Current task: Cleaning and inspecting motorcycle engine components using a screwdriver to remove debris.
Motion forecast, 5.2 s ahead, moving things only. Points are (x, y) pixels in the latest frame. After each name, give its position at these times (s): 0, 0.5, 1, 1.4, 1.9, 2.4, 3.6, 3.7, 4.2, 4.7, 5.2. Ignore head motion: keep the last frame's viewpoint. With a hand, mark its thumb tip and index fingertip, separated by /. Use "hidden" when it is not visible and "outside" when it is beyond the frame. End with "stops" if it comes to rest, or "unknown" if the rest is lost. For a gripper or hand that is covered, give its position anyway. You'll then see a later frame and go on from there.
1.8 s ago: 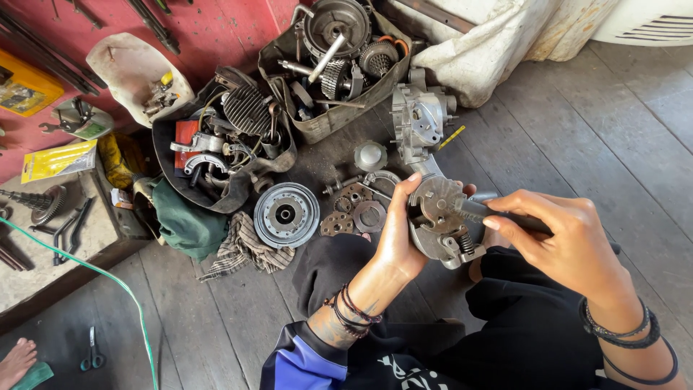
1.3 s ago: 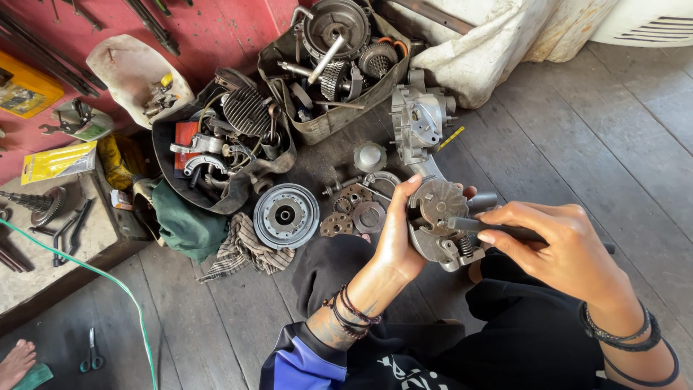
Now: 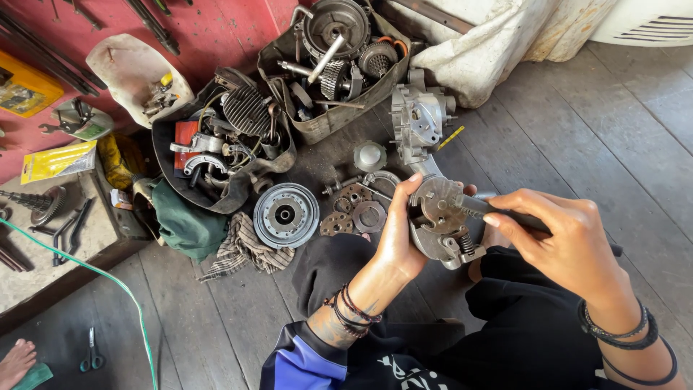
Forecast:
metal gear selector assembly with notched disc and spring: (444, 220) (443, 220) (443, 221) (443, 222) (442, 221) (441, 226) (448, 239) (442, 234) (436, 233) (433, 223) (437, 246)
black-handled wire brush: (515, 218) (510, 227) (512, 223) (507, 231) (512, 223) (504, 234) (545, 229) (546, 217) hidden hidden hidden
left hand: (413, 176)/(457, 184) (412, 177)/(455, 183) (412, 177)/(458, 184) (411, 178)/(458, 184) (412, 178)/(457, 185) (411, 183)/(459, 191) (425, 204)/(458, 210) (412, 194)/(443, 196) (405, 197)/(434, 199) (403, 190)/(430, 193) (411, 203)/(444, 206)
right hand: (495, 220)/(495, 207) (487, 230)/(489, 216) (490, 229)/(492, 215) (485, 237)/(487, 223) (491, 226)/(493, 213) (486, 240)/(488, 226) (521, 219)/(542, 214) (530, 208)/(555, 190) (449, 241)/(460, 237) (476, 248)/(492, 247) (516, 234)/(513, 238)

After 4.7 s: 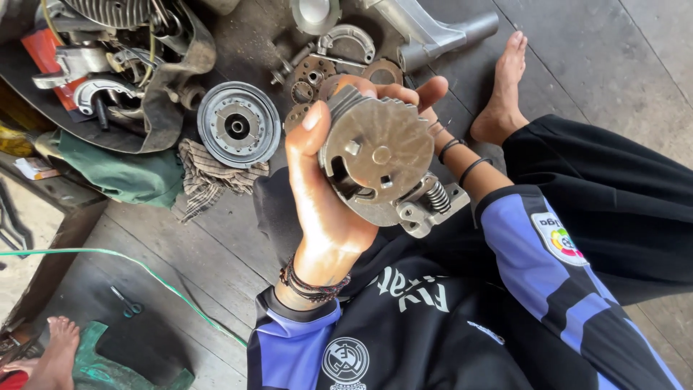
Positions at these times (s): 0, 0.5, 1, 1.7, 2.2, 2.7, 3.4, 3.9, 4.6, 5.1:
metal gear selector assembly with notched disc and spring: (384, 158) (402, 181) (425, 175) (421, 209) (425, 219) (445, 219) (455, 218) (450, 220) (462, 224) (459, 219)
flat screwdriver with amber and blue handle: hidden hidden hidden (595, 249) (664, 240) outside (686, 283) (680, 300) outside outside
left hand: (315, 113)/(367, 100) (342, 125)/(402, 106) (368, 134)/(474, 88) (366, 180)/(434, 126) (393, 204)/(445, 160) (417, 223)/(464, 159) (431, 210)/(477, 179) (438, 217)/(479, 181) (446, 213)/(496, 191) (443, 207)/(488, 182)
right hand: (462, 91)/(482, 80) (514, 59)/(510, 61) unknown

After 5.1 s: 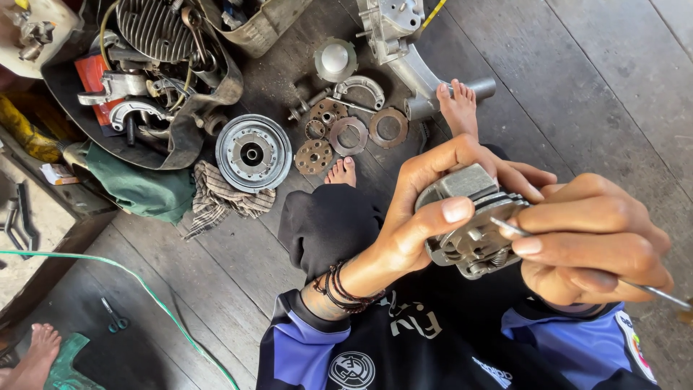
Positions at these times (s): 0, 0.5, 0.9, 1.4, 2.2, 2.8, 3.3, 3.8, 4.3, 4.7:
left hand: (464, 209)/(495, 197) (466, 207)/(499, 194) (465, 206)/(500, 191) (467, 209)/(497, 192) (468, 207)/(500, 193) (469, 205)/(505, 189) (466, 199)/(506, 182) (473, 206)/(507, 186) (463, 208)/(497, 192) (461, 197)/(494, 192)
right hand: (574, 268)/(541, 250) (580, 272)/(543, 245) (584, 273)/(543, 243) (569, 255)/(543, 246) (575, 266)/(542, 246) (582, 271)/(544, 238) (579, 264)/(541, 236) (577, 258)/(539, 228) (567, 269)/(558, 252) (581, 257)/(548, 230)

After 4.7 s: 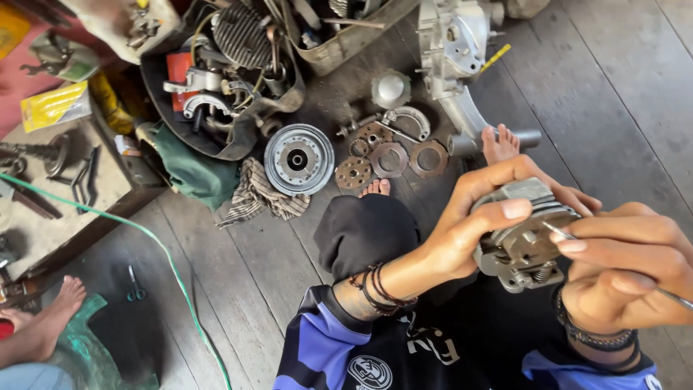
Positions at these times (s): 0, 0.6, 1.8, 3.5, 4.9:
metal gear selector assembly with notched disc and spring: (522, 235) (525, 230) (457, 261) (466, 251) (465, 247)
flat screwdriver with amber and blue handle: hidden hidden (650, 332) (663, 345) (663, 329)
left hand: (521, 208)/(551, 210) (524, 201)/(545, 210) (400, 212)/(469, 212) (416, 199)/(475, 203) (423, 186)/(473, 192)
right hand: (630, 281)/(597, 256) (628, 275)/(597, 256) (594, 309)/(552, 282) (670, 385)/(612, 300) outside/(634, 293)

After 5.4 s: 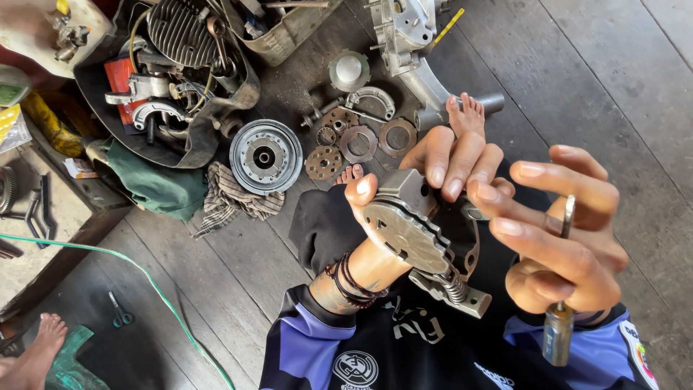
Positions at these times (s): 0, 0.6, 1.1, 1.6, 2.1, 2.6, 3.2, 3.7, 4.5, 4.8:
metal gear selector assembly with notched disc and spring: (423, 236) (424, 231) (422, 231) (424, 229) (424, 228) (426, 231) (427, 231) (430, 225) (471, 268) (523, 248)
flat screwdriver with amber and blue handle: (562, 282) (581, 287) (594, 292) (575, 281) (585, 288) (582, 292) (590, 286) (559, 271) (537, 327) (586, 276)
left hand: (375, 180)/(426, 180) (376, 176)/(426, 176) (376, 175)/(426, 174) (378, 175)/(429, 173) (377, 175)/(426, 173) (380, 180)/(430, 175) (375, 171)/(428, 177) (375, 169)/(431, 174) (411, 320)/(430, 248) (460, 274)/(503, 229)
right hand: (547, 292)/(499, 229) (576, 296)/(528, 239) (598, 310)/(554, 248) (573, 288)/(528, 228) (589, 296)/(540, 240) (568, 291)/(533, 241) (564, 274)/(543, 233) (513, 233)/(503, 212) (569, 270)/(527, 207) (620, 231)/(564, 214)

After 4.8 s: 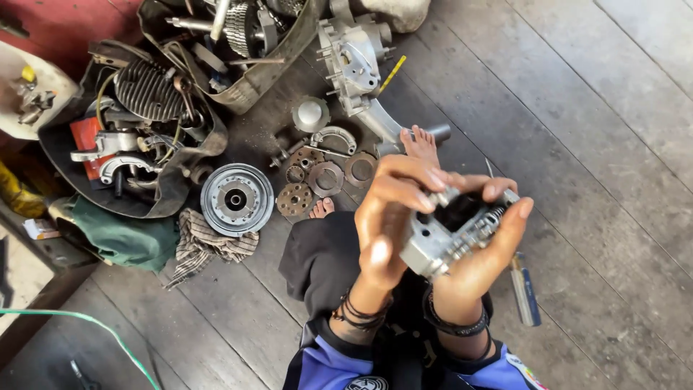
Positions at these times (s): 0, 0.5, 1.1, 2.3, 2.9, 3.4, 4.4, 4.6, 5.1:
metal gear selector assembly with notched disc and spring: (455, 230) (478, 251) (475, 254) (459, 249) (472, 243) stops
flat screwdriver with amber and blue handle: (514, 251) (534, 247) (535, 248) (520, 244) (525, 234) stops
left hand: (397, 248)/(431, 211) (459, 243)/(462, 217) (453, 259)/(455, 233) (448, 214)/(449, 199) (468, 237)/(462, 213) (466, 220)/(454, 211) (470, 229)/(457, 216) (470, 225)/(456, 220) (471, 231)/(458, 209)
right hand: (531, 210)/(490, 203) (537, 207)/(496, 223) (534, 211)/(494, 229) (522, 205)/(478, 218) (530, 196)/(488, 210) stops

